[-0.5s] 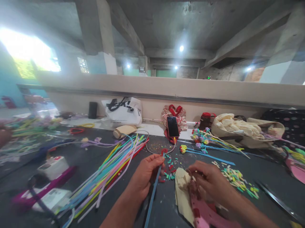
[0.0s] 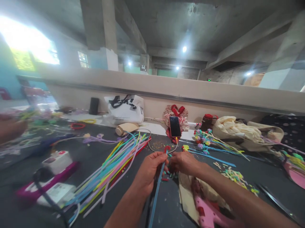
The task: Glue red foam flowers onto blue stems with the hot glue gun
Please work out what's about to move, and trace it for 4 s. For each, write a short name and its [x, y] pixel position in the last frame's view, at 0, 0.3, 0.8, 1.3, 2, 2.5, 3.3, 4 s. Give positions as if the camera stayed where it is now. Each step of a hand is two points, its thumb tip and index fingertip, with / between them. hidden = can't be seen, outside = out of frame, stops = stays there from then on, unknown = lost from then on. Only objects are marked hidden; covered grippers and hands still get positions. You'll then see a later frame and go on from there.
blue stem with red flower: [158, 184] [158, 184] [158, 182] [165, 182] [170, 184] [171, 185] [175, 190] [186, 196]
pink hot glue gun: [207, 210] [207, 210] [207, 210] [207, 210] [207, 210] [207, 210] [207, 210] [240, 194]
small red petal piece: hidden hidden hidden [175, 166] [179, 165] [181, 167] [185, 174] [195, 191]
left hand: [169, 156]/[166, 160] [168, 155]/[165, 158] [168, 155]/[165, 159] [175, 160]/[172, 165] [181, 166]/[176, 168] [181, 165]/[178, 169] [186, 172]/[181, 172] [197, 190]/[191, 188]
right hand: [176, 167]/[173, 168] [175, 167]/[171, 167] [174, 166]/[170, 167] [179, 169]/[178, 173] [183, 171]/[179, 171] [182, 167]/[183, 172] [216, 215]/[208, 203] [246, 205]/[235, 199]

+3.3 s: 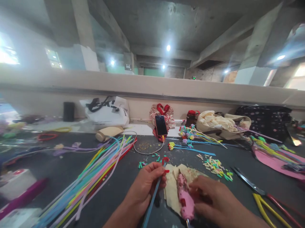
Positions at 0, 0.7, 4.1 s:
blue stem with red flower: [156, 189] [168, 192] [158, 182]
pink hot glue gun: [186, 199] [215, 181] hidden
small red petal piece: [166, 171] [177, 185] [166, 169]
left hand: [167, 169]/[162, 170] [179, 184]/[173, 184] [165, 166]/[162, 169]
right hand: [195, 204]/[188, 195] [219, 189]/[211, 186] unknown

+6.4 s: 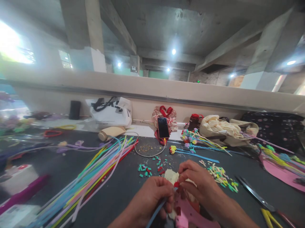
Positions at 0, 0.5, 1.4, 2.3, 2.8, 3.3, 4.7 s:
blue stem with red flower: [163, 203] [163, 201] [175, 193] [175, 194] [165, 190] [171, 195] [172, 191]
small red petal piece: [177, 184] [177, 182] [178, 179] [180, 183] [176, 174] [182, 184] [179, 181]
left hand: [176, 191]/[174, 196] [176, 189]/[173, 193] [178, 184]/[172, 187] [176, 186]/[172, 187] [173, 178]/[170, 198] [179, 187]/[172, 210] [177, 187]/[170, 203]
right hand: [182, 181]/[180, 187] [184, 180]/[179, 183] [178, 191]/[174, 177] [178, 191]/[174, 186] [179, 187]/[175, 171] [180, 196]/[175, 187] [181, 199]/[174, 176]

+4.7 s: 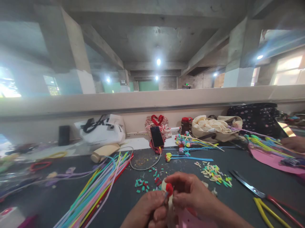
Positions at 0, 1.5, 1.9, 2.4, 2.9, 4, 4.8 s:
blue stem with red flower: [164, 200] [129, 207] [145, 208] [155, 203] [155, 206] [152, 205] [154, 209]
left hand: [167, 195]/[163, 213] [138, 174]/[138, 171] [154, 182]/[152, 176] [161, 184]/[159, 177] [163, 186]/[159, 180] [158, 183]/[159, 188] [163, 185]/[159, 188]
right hand: [174, 206]/[165, 185] [149, 193]/[148, 194] [166, 193]/[160, 194] [164, 187]/[162, 189] [164, 189]/[162, 192] [167, 188]/[168, 191] [180, 196]/[182, 206]

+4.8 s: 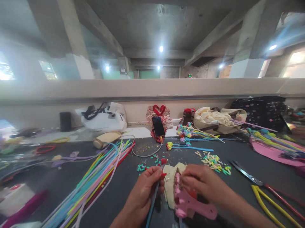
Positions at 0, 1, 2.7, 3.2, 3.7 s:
blue stem with red flower: [156, 191] [168, 191] [170, 183] stops
pink hot glue gun: [187, 201] [194, 189] [200, 179] stops
small red petal piece: [164, 175] [178, 179] [173, 175] stops
left hand: [165, 170]/[161, 173] [174, 171]/[171, 174] stops
right hand: [182, 181]/[183, 190] [203, 201]/[199, 192] [183, 171]/[179, 172] unknown

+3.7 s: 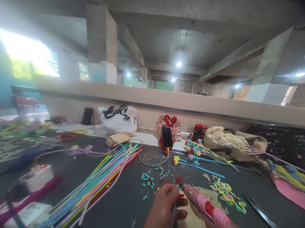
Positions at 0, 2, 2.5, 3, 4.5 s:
blue stem with red flower: [174, 204] [174, 205] [172, 204] [174, 205] [179, 217]
pink hot glue gun: [206, 206] hidden hidden [190, 219] outside
small red petal piece: [181, 196] [181, 197] [179, 195] [182, 194] [189, 201]
left hand: [180, 187]/[177, 193] [180, 187]/[176, 193] [179, 185]/[176, 193] [182, 188]/[179, 196] [185, 208]/[183, 220]

